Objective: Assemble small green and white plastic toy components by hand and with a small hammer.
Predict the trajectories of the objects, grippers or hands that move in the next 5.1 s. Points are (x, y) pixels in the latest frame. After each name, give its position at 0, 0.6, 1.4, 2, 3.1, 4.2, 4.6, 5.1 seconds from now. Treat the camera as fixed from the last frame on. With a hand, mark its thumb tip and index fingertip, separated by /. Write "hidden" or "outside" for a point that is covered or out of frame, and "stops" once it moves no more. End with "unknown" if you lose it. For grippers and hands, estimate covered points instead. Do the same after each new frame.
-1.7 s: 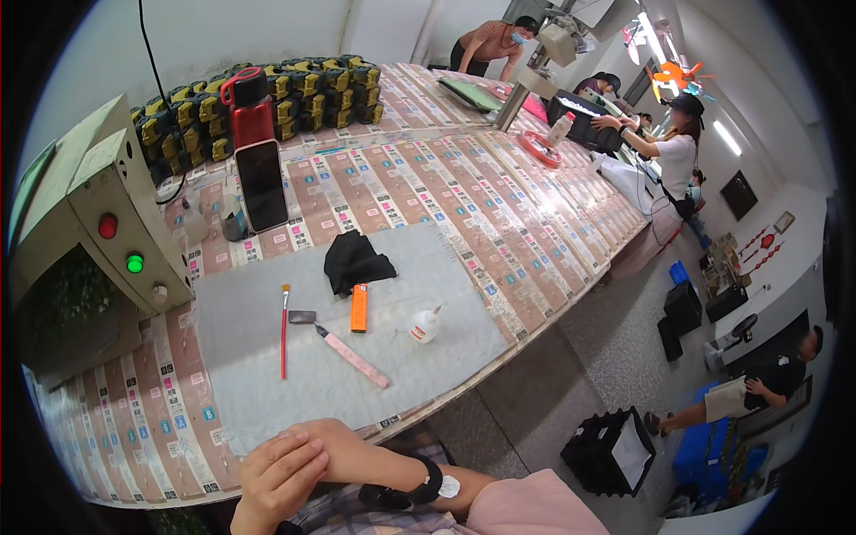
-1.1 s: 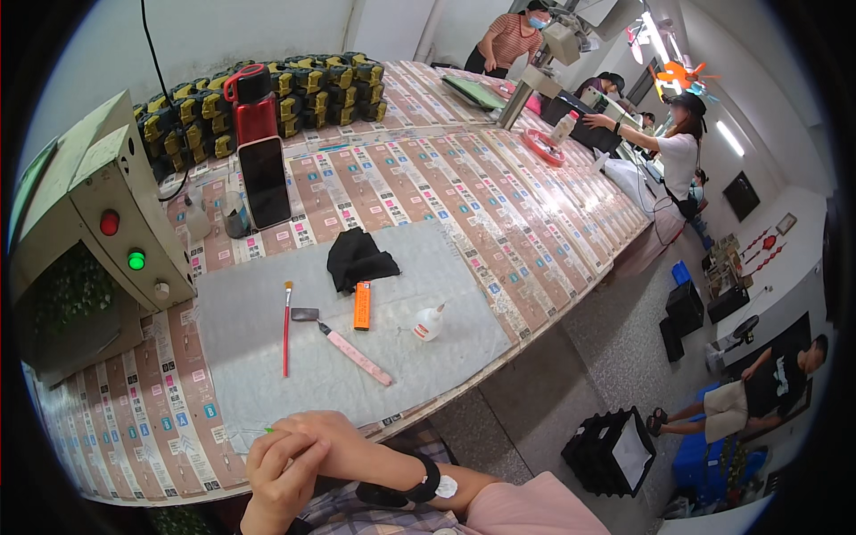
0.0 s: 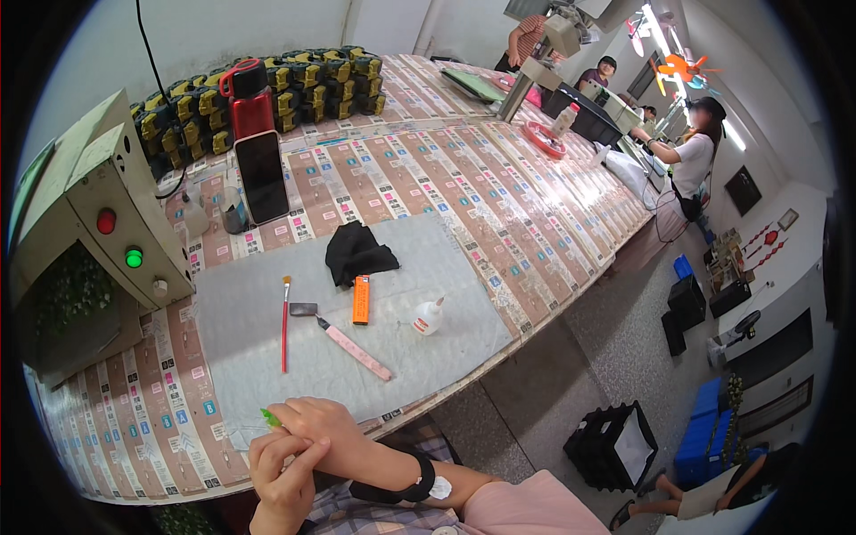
small green and white toy figure: (270, 417) (268, 417) (267, 418) (268, 417) (304, 420) (254, 420) (263, 421) (280, 426)
red-handled paintbrush: (285, 325) (285, 325) (285, 325) (285, 325) (285, 325) (293, 322) (297, 328) (332, 425)
left hand: (311, 460)/(323, 444) (309, 456)/(321, 449) (309, 458)/(321, 451) (308, 455)/(321, 444) (312, 444)/(290, 402) (254, 432)/(258, 406) (261, 434)/(262, 408) (283, 438)/(279, 413)
right hand: (280, 431)/(274, 411) (277, 429)/(272, 410) (275, 429)/(270, 411) (277, 429)/(272, 410) (309, 434)/(297, 410) (287, 321)/(285, 298) (299, 337)/(284, 318) (291, 443)/(296, 430)

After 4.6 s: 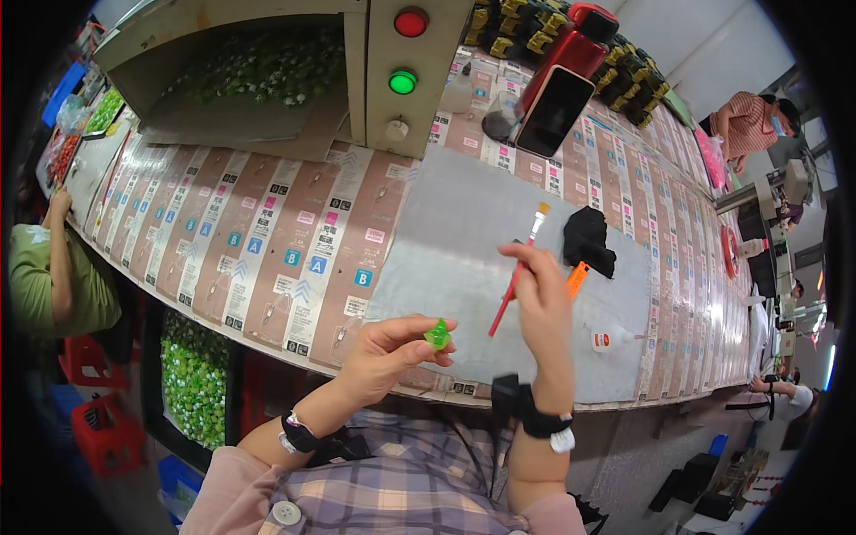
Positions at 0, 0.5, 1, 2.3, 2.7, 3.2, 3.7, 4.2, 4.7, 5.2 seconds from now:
small green and white toy figure: (437, 336) (452, 351) (455, 356) (464, 358) (459, 353) (449, 357) hidden hidden hidden hidden
red-handled paintbrush: (519, 269) (558, 397) (559, 392) (580, 346) (495, 289) stops
left hand: (426, 347)/(446, 322) (445, 364)/(462, 339) (448, 365)/(460, 343) (455, 369)/(468, 343) (448, 364)/(464, 339) (447, 376)/(453, 338) (200, 352)/(182, 346) (157, 93)/(174, 89) (302, 60)/(316, 76) (357, 40)/(356, 34)
right hand: (516, 279)/(513, 251) (509, 394)/(509, 379) (490, 384)/(499, 382) (528, 326)/(529, 329) (510, 332)/(514, 309) (460, 365)/(468, 352) (431, 351)/(427, 336) (450, 348)/(447, 340) (444, 355)/(443, 346) (437, 361)/(433, 353)

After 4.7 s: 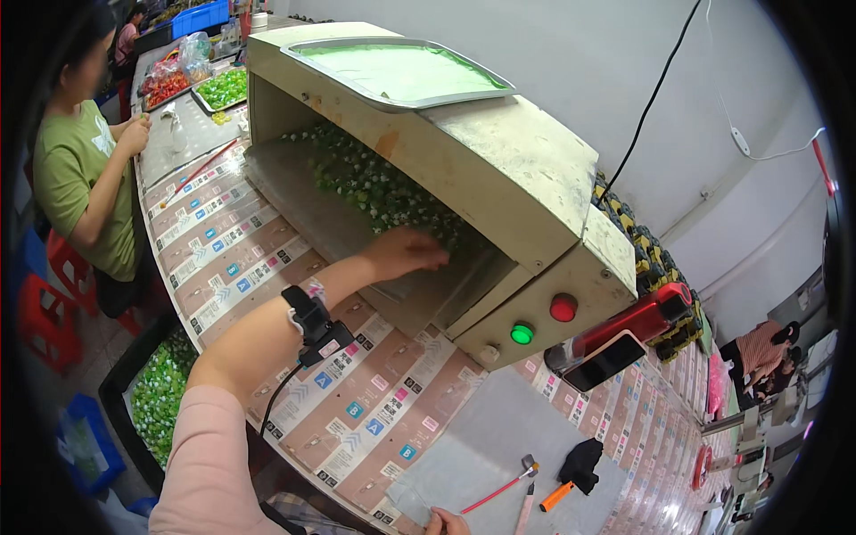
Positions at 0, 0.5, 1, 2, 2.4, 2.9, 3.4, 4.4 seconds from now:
small green and white toy figure: hidden hidden hidden (455, 522) (458, 534) outside stops
left hand: (440, 236)/(440, 250) (484, 229)/(484, 218) (482, 257)/(482, 249) (449, 526)/(465, 514) outside/(475, 523) outside/(475, 531) stops
right hand: (435, 517)/(436, 511) (427, 520)/(427, 513) (421, 518)/(425, 511) (465, 525)/(462, 516) outside/(470, 534) outside stops

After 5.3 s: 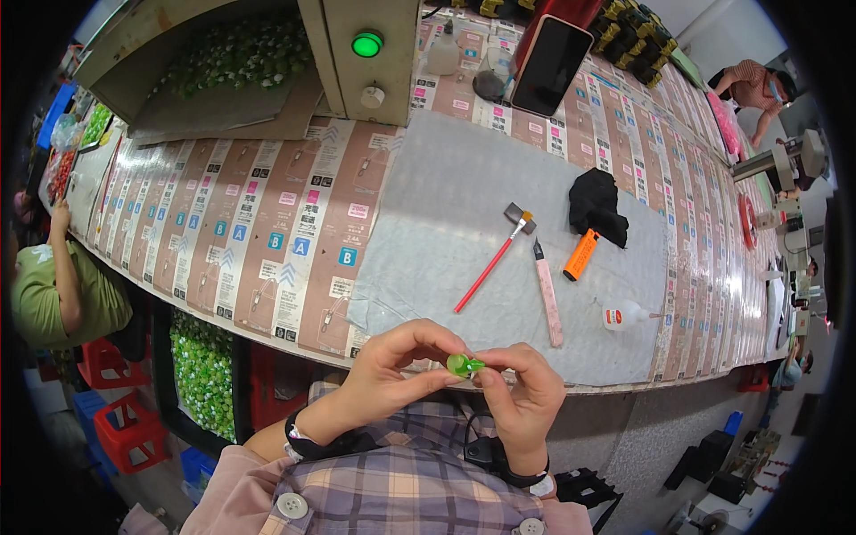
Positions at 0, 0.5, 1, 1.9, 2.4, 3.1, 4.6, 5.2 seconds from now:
small green and white toy figure: (464, 365) (463, 363) (462, 362) (458, 361) (459, 363) (457, 364) (232, 320) (210, 324)
left hand: (452, 377)/(459, 347) (452, 381)/(464, 337) (449, 378)/(459, 333) (445, 373)/(455, 333) (445, 375)/(460, 342) (445, 380)/(458, 346) (211, 321)/(237, 295) (197, 329)/(213, 299)
right hand: (474, 369)/(478, 350) (470, 372)/(480, 360) (473, 373)/(480, 366) (470, 371)/(480, 358) (467, 372)/(478, 361) (469, 374)/(474, 360) (460, 340)/(452, 342) (445, 339)/(456, 360)

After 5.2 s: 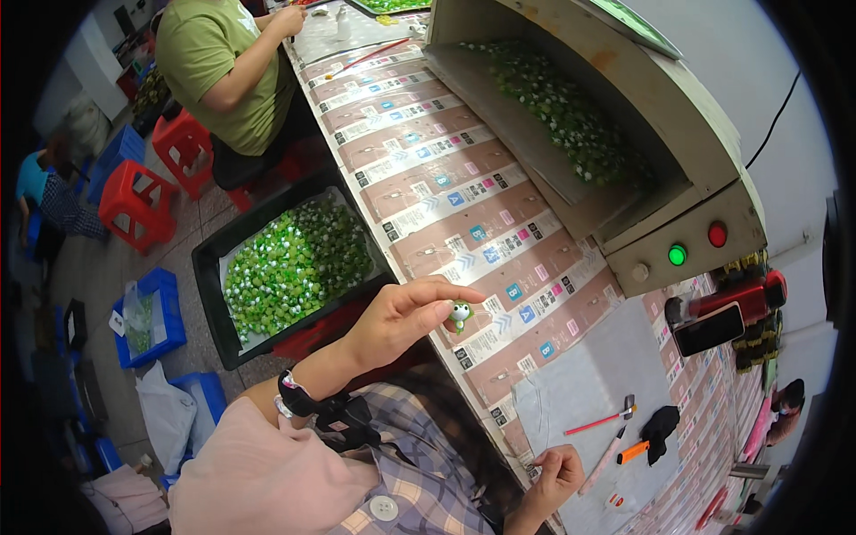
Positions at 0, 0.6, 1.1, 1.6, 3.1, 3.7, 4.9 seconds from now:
small green and white toy figure: (459, 314) (433, 295) (304, 239) hidden hidden hidden hidden
small green and white toy figure: hidden hidden hidden hidden (594, 297) (581, 457) (573, 463)
left hand: (446, 307)/(478, 300) (421, 283)/(450, 281) (298, 237)/(308, 230) (548, 140)/(553, 129) (607, 297)/(600, 294) (580, 449)/(593, 443) (561, 464)/(585, 453)
right hand: (557, 446)/(544, 462) (558, 442)/(554, 462) (577, 446)/(557, 470) (568, 462)/(555, 460) (532, 436)/(543, 429) (562, 477)/(580, 481) unknown

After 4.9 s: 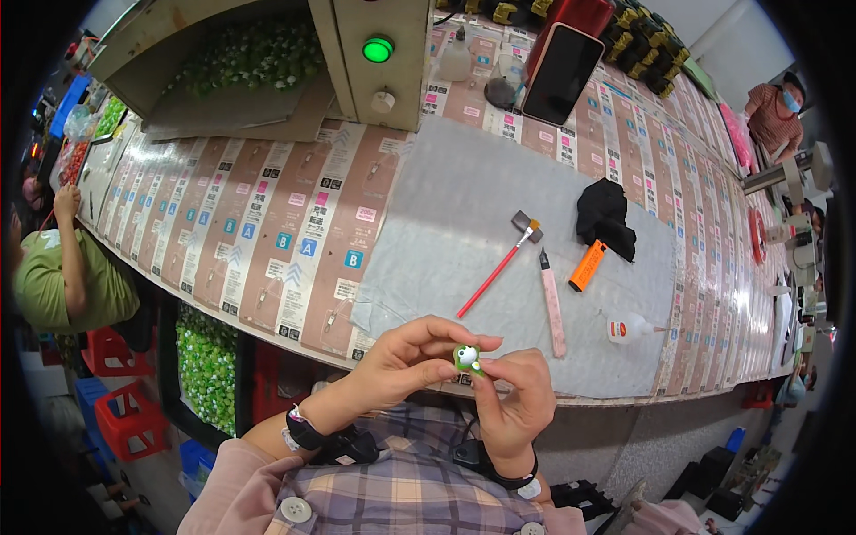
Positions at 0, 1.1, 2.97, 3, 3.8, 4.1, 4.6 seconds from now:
small green and white toy figure: (467, 358) (466, 371) (463, 374) (462, 374) (462, 374) (464, 379) (435, 365)
left hand: (451, 370)/(473, 337) (450, 379)/(467, 359) (447, 356)/(470, 368) (449, 357)/(472, 366) (449, 394)/(481, 356) (458, 400)/(489, 362) (423, 383)/(455, 346)

